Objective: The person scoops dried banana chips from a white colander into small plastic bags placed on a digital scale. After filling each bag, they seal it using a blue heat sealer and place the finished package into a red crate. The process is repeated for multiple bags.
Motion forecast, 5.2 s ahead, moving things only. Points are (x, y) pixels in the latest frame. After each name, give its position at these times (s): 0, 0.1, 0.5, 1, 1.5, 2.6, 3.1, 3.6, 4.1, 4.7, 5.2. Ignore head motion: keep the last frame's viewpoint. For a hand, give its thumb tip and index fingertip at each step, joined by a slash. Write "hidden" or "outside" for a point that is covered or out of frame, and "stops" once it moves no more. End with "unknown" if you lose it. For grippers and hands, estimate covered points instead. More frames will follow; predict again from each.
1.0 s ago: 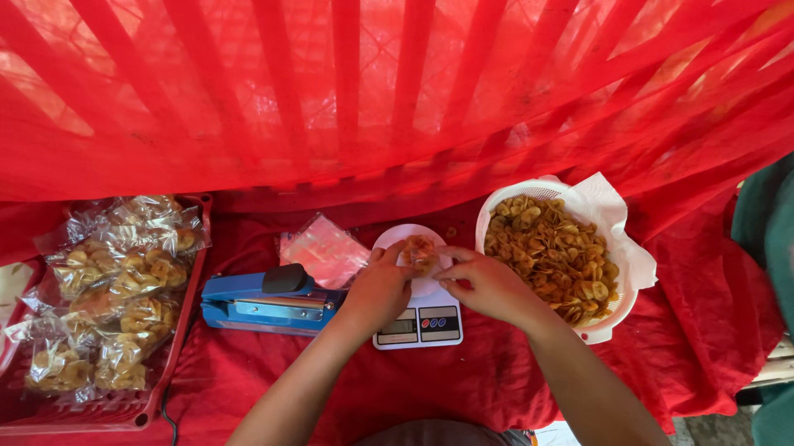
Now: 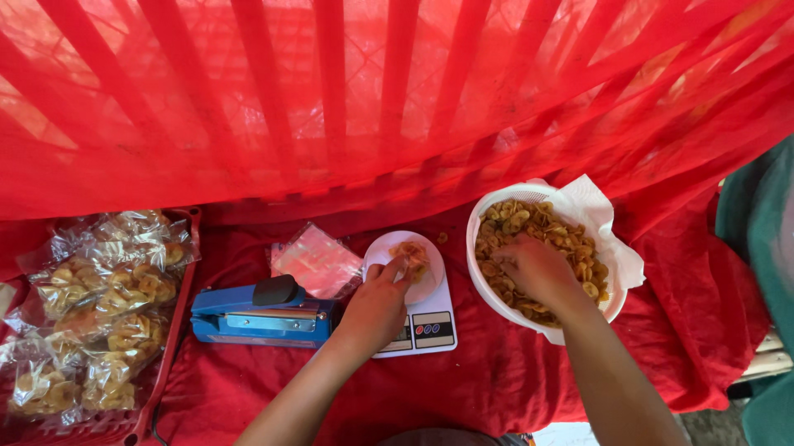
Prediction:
small clear plastic bag of banana chips: (411, 260) (410, 258) (418, 256) (432, 257) (412, 254) (403, 268) (408, 263) (429, 253) (432, 248) (414, 256) (407, 254)
left hand: (395, 303)/(410, 277) (401, 292)/(409, 264) (411, 250)/(417, 241) (421, 244)/(431, 235) (401, 248)/(410, 233) (392, 307)/(404, 287) (392, 281)/(395, 254) (427, 257)/(426, 245) (440, 247)/(442, 236) (387, 245)/(399, 235) (392, 276)/(404, 263)
right hand: (502, 263)/(495, 255) (490, 270)/(487, 260) (486, 242)/(486, 235) (483, 243)/(483, 236) (450, 241)/(447, 233) (447, 296)/(432, 283) (442, 280)/(426, 264) (495, 244)/(500, 238) (447, 234)/(436, 222) (439, 251)/(443, 249) (439, 270)/(424, 265)

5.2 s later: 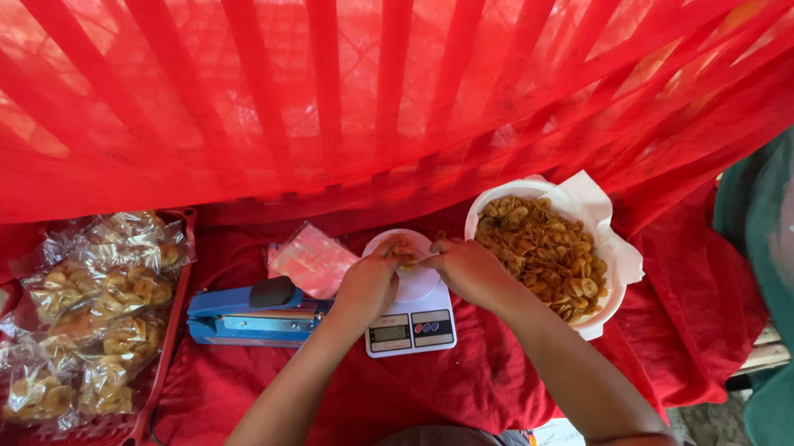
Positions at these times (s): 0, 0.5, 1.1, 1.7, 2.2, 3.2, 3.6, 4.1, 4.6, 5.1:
small clear plastic bag of banana chips: (406, 254) (404, 259) (403, 256) (423, 267) (444, 240) (453, 225) (442, 232) (443, 229) (458, 238) (462, 234)
left hand: (391, 277)/(403, 263) (394, 285)/(411, 272) (384, 301)/(407, 281) (406, 268)/(395, 257) (432, 225)/(426, 207) (422, 233)/(417, 220) (411, 227)/(417, 225) (413, 223)/(421, 225) (430, 233)/(432, 216) (453, 248)/(454, 224)
right hand: (438, 270)/(423, 265) (475, 256)/(468, 248) (474, 268)/(462, 253) (440, 261)/(454, 255) (470, 231)/(477, 184) (482, 191)/(461, 203) (454, 210)/(449, 202) (464, 211)/(466, 207) (486, 208)/(472, 210) (497, 205)/(483, 207)

